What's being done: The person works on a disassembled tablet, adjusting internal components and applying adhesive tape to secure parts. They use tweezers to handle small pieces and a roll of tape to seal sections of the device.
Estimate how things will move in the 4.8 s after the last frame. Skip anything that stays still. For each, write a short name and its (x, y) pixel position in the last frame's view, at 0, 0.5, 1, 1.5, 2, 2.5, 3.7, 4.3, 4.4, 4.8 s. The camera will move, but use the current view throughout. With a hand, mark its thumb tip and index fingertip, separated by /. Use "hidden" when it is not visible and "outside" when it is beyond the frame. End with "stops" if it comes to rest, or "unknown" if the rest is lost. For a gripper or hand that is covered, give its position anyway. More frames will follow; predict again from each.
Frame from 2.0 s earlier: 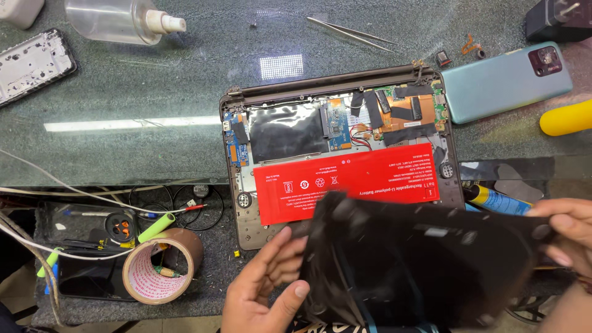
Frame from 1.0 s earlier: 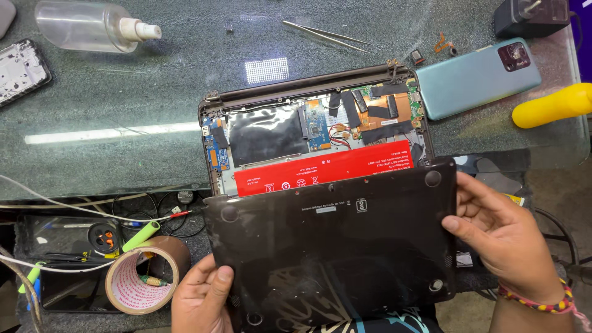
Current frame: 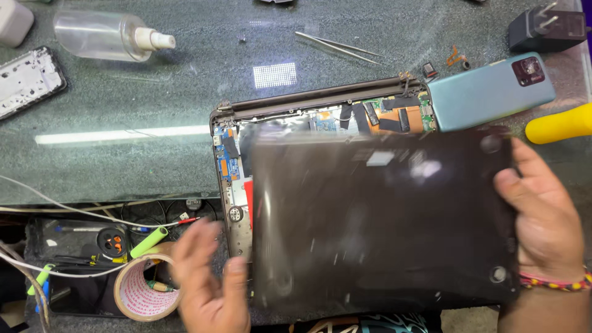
dark laptop back cover: (381, 222) (477, 64) (462, 64) (428, 56) (421, 66) stops
opened laptop with red battery: (319, 118) (331, 167) (293, 216) (280, 224) (290, 193) (301, 184) (312, 181) (313, 181) (312, 182) (278, 214)
small black foam strip: (372, 114) (372, 114) (372, 114) (372, 114) (372, 114) (374, 256) (346, 235) (349, 233) (353, 243) (353, 243)
left hand: (234, 260)/(208, 234) (303, 228)/(311, 209) (242, 247)/(242, 221) (247, 237)/(244, 213) (244, 164)/(253, 145) (259, 156)/(266, 139) (272, 154)/(274, 137) (272, 151)/(274, 134) (270, 152)/(272, 134) (229, 186)/(236, 164)
right hand: (500, 172)/(491, 131) (544, 78)/(519, 53) (520, 92)/(508, 66) (499, 63)/(481, 45) (448, 198)/(428, 181) (377, 275)/(383, 245) (370, 251)/(354, 234) (377, 249)/(358, 229) (388, 240)/(374, 218) (452, 116)/(442, 103)

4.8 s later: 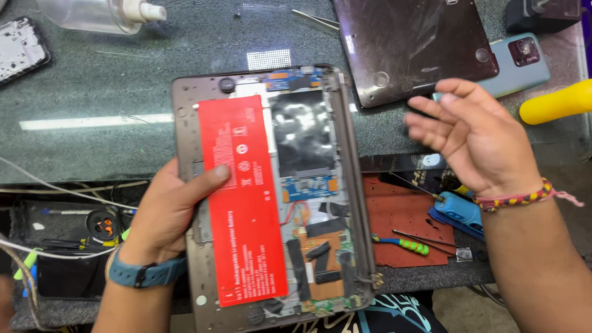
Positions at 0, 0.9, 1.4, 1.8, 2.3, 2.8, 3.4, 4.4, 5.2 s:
opened laptop with red battery: (273, 199) (275, 140) (285, 131) stops
roll of brown tape: (114, 263) (114, 263) (114, 263) (114, 263) (114, 263) (114, 263) (114, 263) (114, 263) (168, 273)
small black foam strip: (318, 251) (318, 251) (321, 191) (337, 182) (335, 183) (328, 186) (324, 184) stops
left hand: (223, 169)/(230, 148) (238, 109)/(226, 93) (254, 107)/(222, 101) (254, 110)/(216, 97) (254, 132)/(219, 91) (299, 205)/(305, 180) (325, 224)/(320, 181) (292, 238)/(283, 199) (178, 301)/(161, 272)
right hand: (447, 100)/(437, 88) (436, 119)/(424, 95) (336, 202)/(331, 181) (344, 197)/(345, 177) (343, 194)/(343, 176) (338, 198)/(337, 181) (345, 214)/(329, 185) (463, 194)/(466, 188) (428, 211)/(428, 196)

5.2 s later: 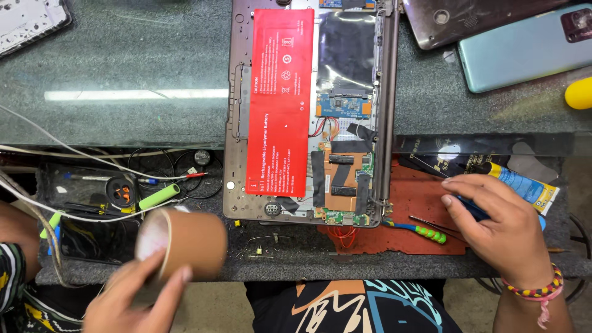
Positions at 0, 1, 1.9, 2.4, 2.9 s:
roll of brown tape: (181, 246) (339, 258) (344, 261) (343, 259) (342, 249)
left hand: (190, 273)/(175, 245) (347, 299)/(336, 254) (356, 304)/(346, 257) (351, 300)/(332, 269) (348, 291)/(352, 265)
right hand: (448, 201)/(450, 186) (375, 281)/(387, 251) (379, 272)/(383, 249) (378, 273)/(375, 250) (359, 280)/(362, 265)

